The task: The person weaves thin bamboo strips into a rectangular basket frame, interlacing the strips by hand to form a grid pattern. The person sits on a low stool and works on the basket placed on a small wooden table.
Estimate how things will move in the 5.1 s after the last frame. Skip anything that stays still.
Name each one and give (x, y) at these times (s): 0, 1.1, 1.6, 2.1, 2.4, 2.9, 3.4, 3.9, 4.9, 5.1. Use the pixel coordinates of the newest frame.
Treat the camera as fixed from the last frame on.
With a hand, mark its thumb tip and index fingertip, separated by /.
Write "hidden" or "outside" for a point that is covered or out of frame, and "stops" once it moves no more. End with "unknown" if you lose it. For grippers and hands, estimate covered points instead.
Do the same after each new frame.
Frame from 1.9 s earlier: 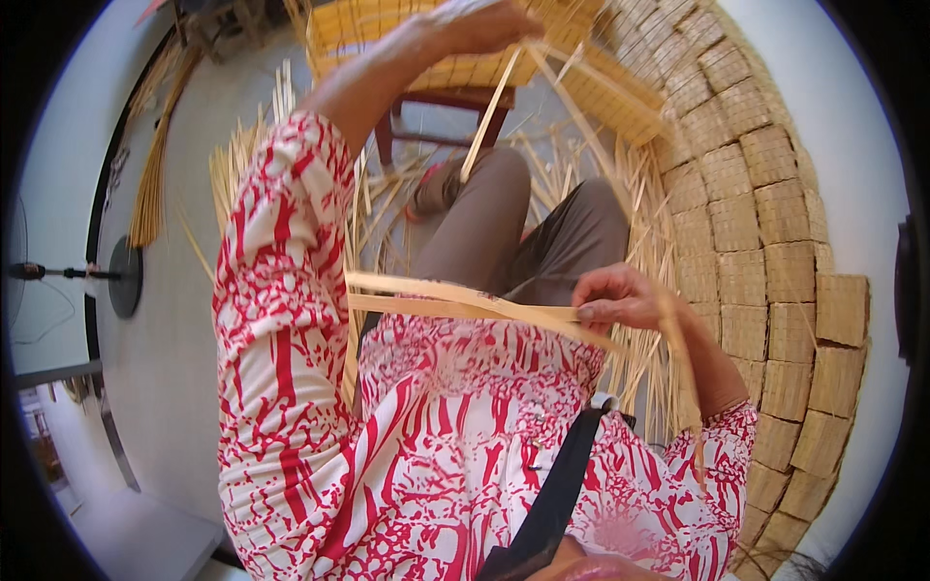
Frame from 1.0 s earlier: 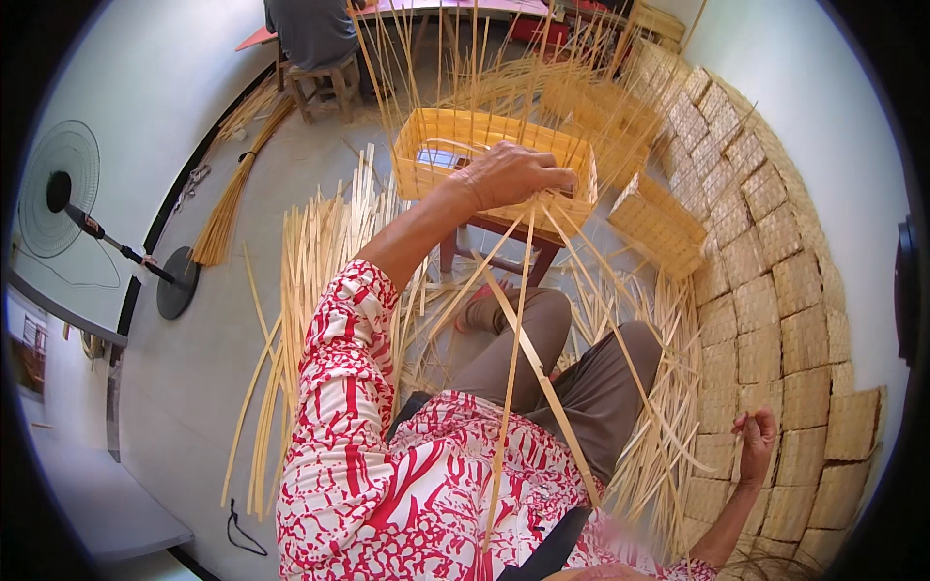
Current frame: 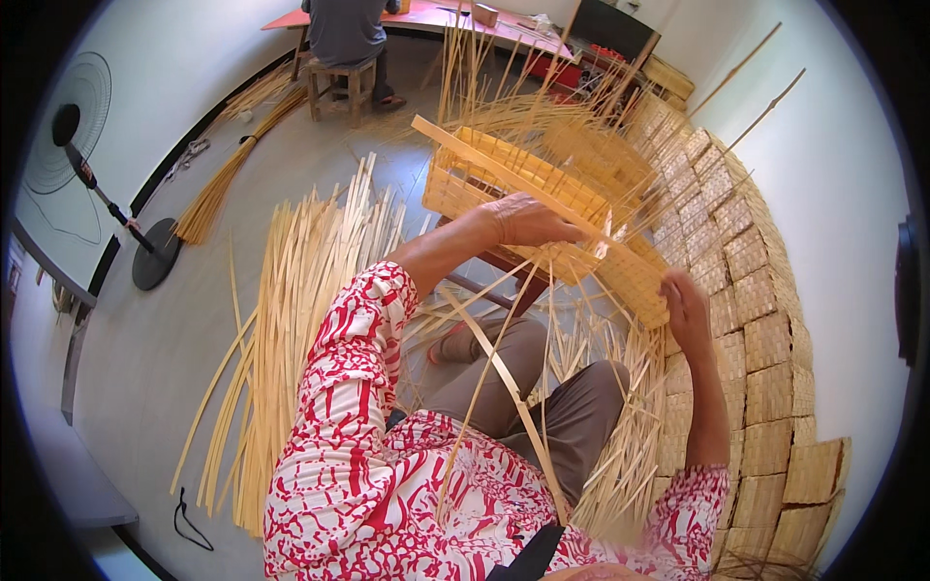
long flat bamboo weaving strip: (559, 208) (573, 236) (563, 240) (556, 244) (558, 229) (544, 217) (567, 231) (560, 226) (567, 232) (566, 235)
left hand: (561, 236)/(589, 235) (499, 206)/(518, 184) (490, 222)/(519, 198) (494, 174)/(524, 156) (553, 66)/(552, 51) (427, 160)/(428, 154) (437, 149)/(435, 135) (433, 145)/(436, 138) (482, 190)/(499, 167) (476, 189)/(492, 165)
right hand: (670, 285)/(666, 282) (626, 267)/(625, 266) (626, 276)/(622, 270) (615, 273)/(614, 268) (609, 265)/(609, 265) (613, 252)/(616, 253) (615, 260)/(613, 253) (624, 268)/(623, 262) (631, 273)/(627, 268) (630, 275)/(627, 269)

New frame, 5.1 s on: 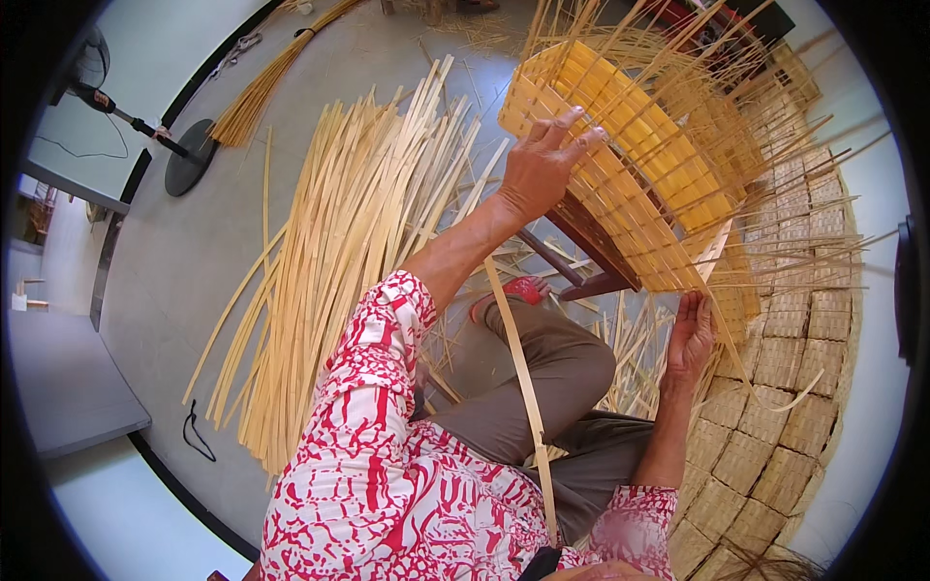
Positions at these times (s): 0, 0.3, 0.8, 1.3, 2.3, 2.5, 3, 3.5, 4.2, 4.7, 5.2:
rectangular woven bamboo basket with upright stakes: (622, 167) (623, 164) (644, 167) (644, 175) (651, 205) (648, 216) (658, 231) (662, 209) (638, 167) (655, 168) (654, 164)
long flat bamboo weaving strip: (661, 240) (670, 245) (686, 299) (684, 296) (716, 303) (620, 289) (624, 299) (720, 295) (657, 268) (659, 381) (642, 409)
left hand: (573, 155)/(600, 133) (561, 154)/(593, 129) (656, 259)/(663, 248) (644, 251)/(642, 247) (614, 281)/(621, 277) (613, 280)/(618, 278) (614, 298)/(626, 289) (612, 283)/(622, 272) (589, 236)/(588, 231) (605, 246)/(605, 233) (605, 245)/(605, 232)
right hand: (708, 302)/(707, 293) (698, 295)/(701, 286) (664, 274)/(662, 262) (643, 276)/(633, 276) (644, 283)/(658, 290) (642, 288)/(658, 294) (643, 300)/(656, 300) (638, 285)/(657, 284) (685, 259)/(678, 250) (631, 288)/(649, 227) (643, 253)/(639, 252)

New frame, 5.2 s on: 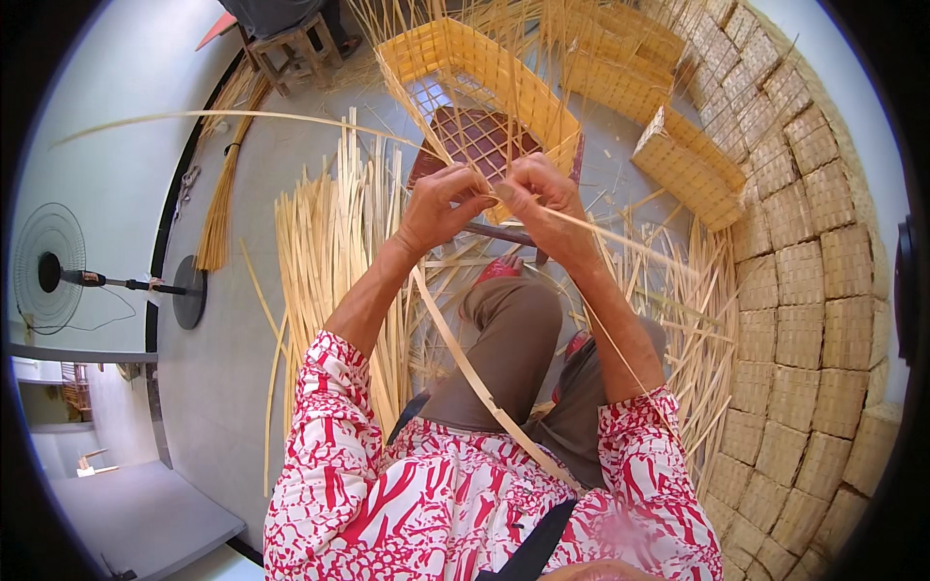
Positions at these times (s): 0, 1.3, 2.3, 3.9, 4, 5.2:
rectangular woven bamboo basket with upright stakes: (480, 109) (483, 118) (470, 131) (500, 144) (501, 144) (502, 154)
long flat bamboo weaving strip: (603, 331) (560, 161) (536, 162) (598, 187) (599, 187) (629, 177)
left hand: (489, 200)/(483, 190) (484, 195)/(477, 190) (412, 197)/(411, 188) (525, 184)/(517, 183) (525, 185)/(517, 184) (505, 227)/(506, 223)
right hand: (501, 189)/(508, 190) (631, 153)/(609, 150) (558, 159)/(551, 152) (550, 188)/(545, 178) (551, 189)/(545, 179) (522, 218)/(551, 203)

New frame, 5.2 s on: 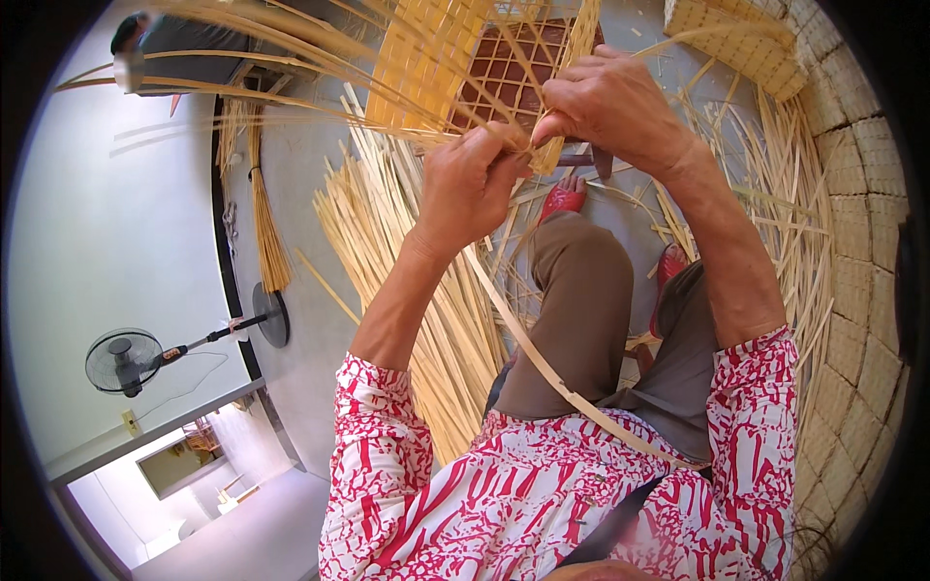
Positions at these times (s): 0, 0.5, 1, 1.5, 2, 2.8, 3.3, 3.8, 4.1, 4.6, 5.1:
rectangular woven bamboo basket with upright stakes: (480, 73) (492, 14) (479, 17) (478, 23) (464, 12) (475, 21) (481, 33) (480, 46) (482, 43) (478, 28) (463, 25)
long flat bamboo weaving strip: (654, 46) (635, 29) (589, 32) (598, 73) (716, 214) (597, 51) (529, 66) (549, 44) (555, 45) (573, 57) (656, 170)
left hand: (521, 159)/(519, 154) (511, 168)/(501, 152) (497, 128)/(486, 127) (505, 131)/(490, 132) (514, 135)/(492, 128) (497, 123)/(485, 124) (493, 145)/(474, 140) (405, 149)/(401, 144) (407, 155)/(398, 142) (509, 87)/(502, 71) (512, 97)/(505, 86)
right hand: (538, 141)/(570, 109) (520, 160)/(558, 124) (536, 93)/(550, 82) (579, 27)/(558, 52) (523, 117)/(506, 106) (603, 21)/(578, 37) (555, 66)/(538, 50) (589, 26)/(581, 29) (601, 27)/(597, 26) (605, 57)/(606, 45) (519, 74)/(495, 35)

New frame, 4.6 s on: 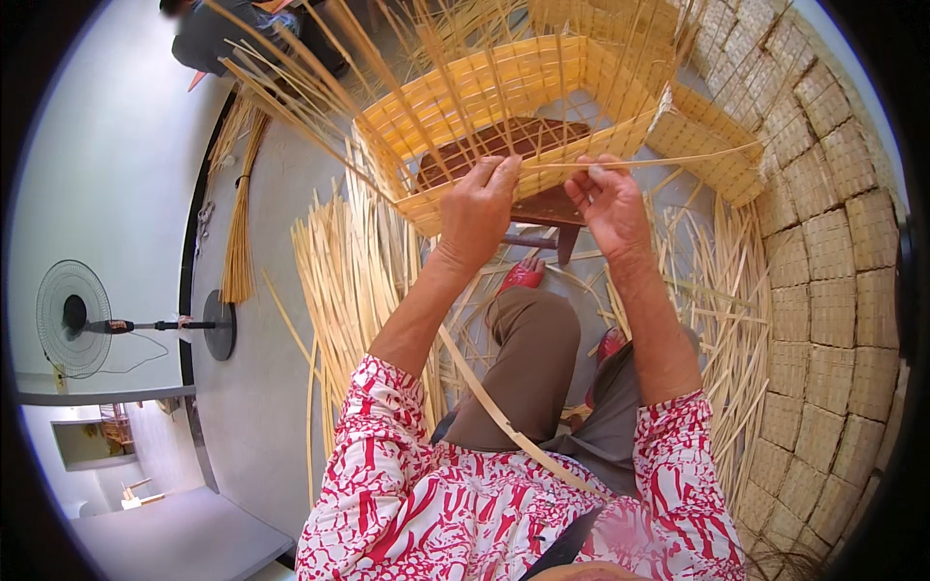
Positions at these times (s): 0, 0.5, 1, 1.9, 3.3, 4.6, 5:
long flat bamboo weaving strip: (574, 166) (617, 265) (605, 207) (617, 150) (624, 134) (644, 196) (696, 224)
left hand: (519, 180)/(518, 166) (520, 189)/(518, 179) (518, 170)/(516, 164) (561, 160)/(562, 150) (557, 138)/(562, 133) (603, 175)/(604, 170) (608, 176)/(607, 167)
right hand: (597, 168)/(601, 158) (535, 175)/(524, 137) (572, 181)/(563, 178) (635, 149)/(631, 138) (666, 142)/(648, 140) (639, 196)/(642, 170) (628, 175)/(636, 151)

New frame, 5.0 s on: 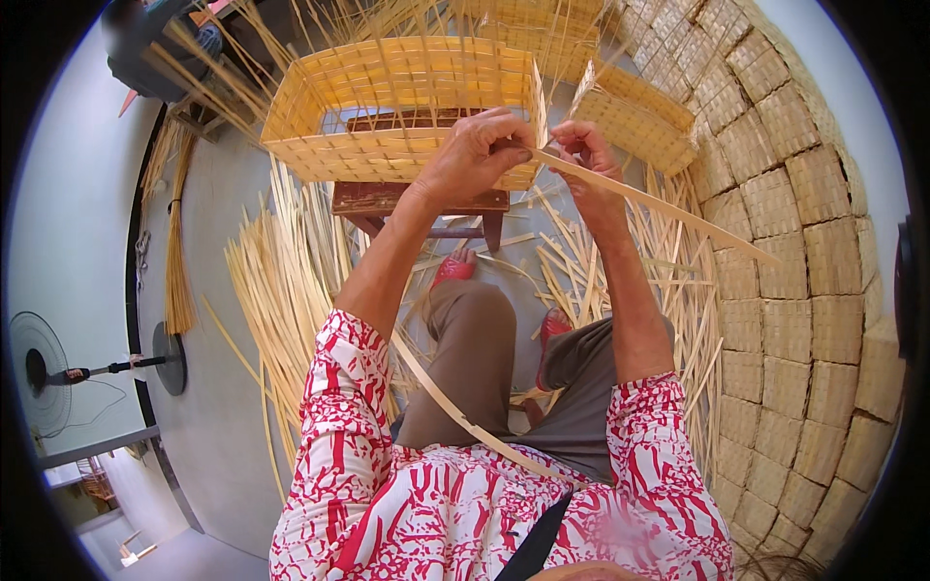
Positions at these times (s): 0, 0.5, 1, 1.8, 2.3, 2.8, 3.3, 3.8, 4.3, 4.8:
rectangular woven bamboo basket with upright stakes: (404, 113) (405, 112) (404, 115) (430, 133) (428, 112) (401, 106) (409, 96) (409, 90) (414, 97) (416, 105)
long flat bamboo weaving strip: (625, 192) (605, 145) (502, 172) (475, 212) (580, 134) (503, 121) (575, 242) (546, 215) (512, 162) (510, 140)
left hand: (527, 154)/(525, 144) (530, 134)/(529, 130) (484, 168)/(481, 160) (456, 215)/(468, 212) (452, 197)/(443, 185) (419, 186)/(416, 182) (426, 192)/(422, 188) (423, 192)/(421, 187) (424, 190)/(421, 185) (412, 185)/(410, 185)
right hand: (548, 150)/(555, 125) (566, 156)/(565, 153) (513, 177)/(523, 175) (484, 206)/(510, 191) (476, 188)/(480, 171) (517, 129)/(495, 122) (462, 193)/(440, 164) (498, 129)/(496, 130) (550, 88)/(541, 82) (546, 114)/(563, 89)

